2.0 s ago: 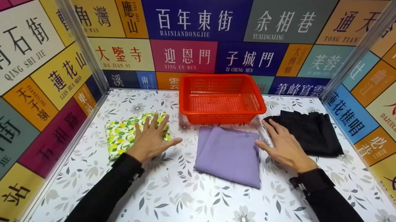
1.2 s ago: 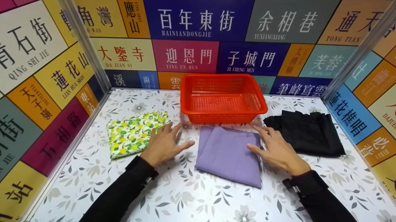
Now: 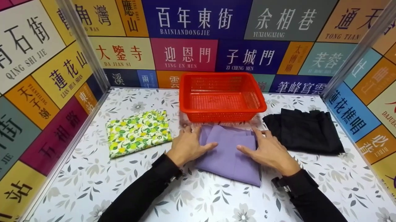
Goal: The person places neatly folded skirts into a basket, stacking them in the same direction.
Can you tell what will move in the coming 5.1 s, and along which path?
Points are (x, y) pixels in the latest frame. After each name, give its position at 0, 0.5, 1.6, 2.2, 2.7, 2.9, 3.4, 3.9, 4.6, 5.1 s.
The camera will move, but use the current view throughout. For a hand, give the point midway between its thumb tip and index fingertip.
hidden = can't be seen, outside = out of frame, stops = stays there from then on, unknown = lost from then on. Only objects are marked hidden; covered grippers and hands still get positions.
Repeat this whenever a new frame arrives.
folded purple skirt: (228, 153) (228, 153) (228, 153) (228, 152) (229, 150) (230, 149) (230, 145) (230, 138) (226, 111) (222, 95)
left hand: (213, 128) (219, 131) (218, 134) (218, 134) (218, 131) (219, 129) (219, 125) (219, 118) (214, 95) (209, 80)
right hand: (249, 132) (246, 136) (243, 140) (247, 135) (246, 131) (247, 130) (249, 126) (250, 118) (245, 92) (241, 76)

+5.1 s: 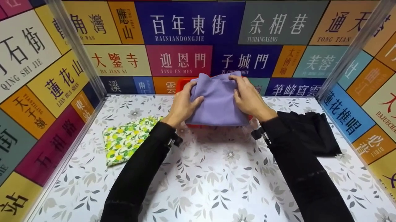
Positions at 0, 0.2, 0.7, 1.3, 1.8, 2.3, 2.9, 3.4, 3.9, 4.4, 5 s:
folded purple skirt: (218, 100) (216, 96) (216, 91) (212, 102) stops
folded black skirt: (306, 133) (306, 133) (306, 133) (306, 133) (306, 133) (306, 133) (306, 133) (306, 133) (298, 135) (286, 141) (265, 146)
left hand: (204, 86) (203, 82) (204, 78) (200, 88) (200, 96) (203, 106) (212, 118) (220, 124) (225, 129) (218, 129) (223, 138)
right hand: (236, 81) (234, 78) (233, 72) (233, 81) (236, 91) (244, 98) (271, 105) (280, 120) (276, 128) (266, 133) (248, 139)

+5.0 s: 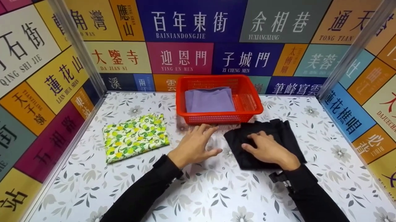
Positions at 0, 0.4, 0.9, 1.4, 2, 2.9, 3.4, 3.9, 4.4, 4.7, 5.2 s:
folded black skirt: (265, 144) (251, 147) (237, 150) (236, 150) (236, 151) (221, 154) (215, 155) (215, 156) (215, 155) (214, 153) (214, 149)
left hand: (223, 136) (226, 140) (227, 147) (224, 150) (221, 150) (198, 146) (198, 144) (198, 139) (206, 139) stops
right hand: (248, 138) (240, 140) (230, 144) (236, 138) (259, 132) (247, 136) (236, 139) (238, 141) (236, 136) (234, 133) (232, 138)

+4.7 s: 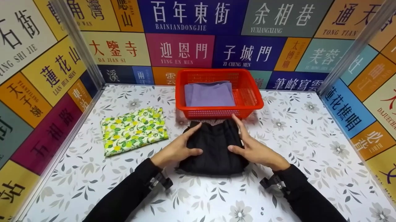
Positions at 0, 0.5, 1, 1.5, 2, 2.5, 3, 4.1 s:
folded black skirt: (213, 147) (214, 144) (216, 139) (219, 130) (218, 113) (216, 94) (213, 86) (209, 92)
left hand: (206, 133) (205, 133) (206, 129) (206, 121) (204, 103) (204, 85) (202, 77) (197, 91)
right hand: (233, 128) (232, 133) (236, 129) (241, 120) (242, 104) (239, 85) (234, 77) (236, 90)

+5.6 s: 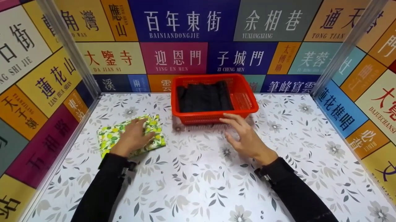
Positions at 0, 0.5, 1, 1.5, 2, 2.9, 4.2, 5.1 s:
folded lemon-print skirt: (131, 138) (131, 137) (132, 138) (141, 140) (156, 147) (181, 152) (213, 149) (213, 148)
left hand: (154, 122) (138, 126) (142, 127) (150, 128) (166, 134) (187, 142) (212, 142) (196, 137)
right hand: (226, 124) (215, 130) (200, 135) (186, 139) (182, 146) (202, 150) (230, 146) (239, 132)

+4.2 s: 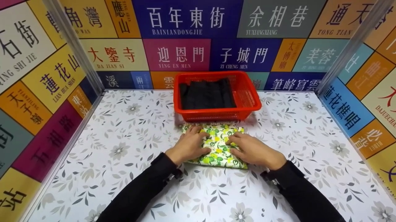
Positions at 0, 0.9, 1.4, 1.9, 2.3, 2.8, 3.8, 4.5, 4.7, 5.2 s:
folded lemon-print skirt: (215, 146) (215, 146) (216, 146) (217, 146) (217, 145) (218, 145) (218, 143) (222, 137) (223, 135) (222, 128)
left hand: (214, 140) (198, 134) (199, 134) (201, 134) (207, 137) (206, 139) (206, 136) (207, 131) (207, 129) (207, 122)
right hand: (232, 144) (241, 129) (241, 132) (234, 133) (233, 139) (234, 141) (236, 137) (241, 129) (242, 127) (243, 119)

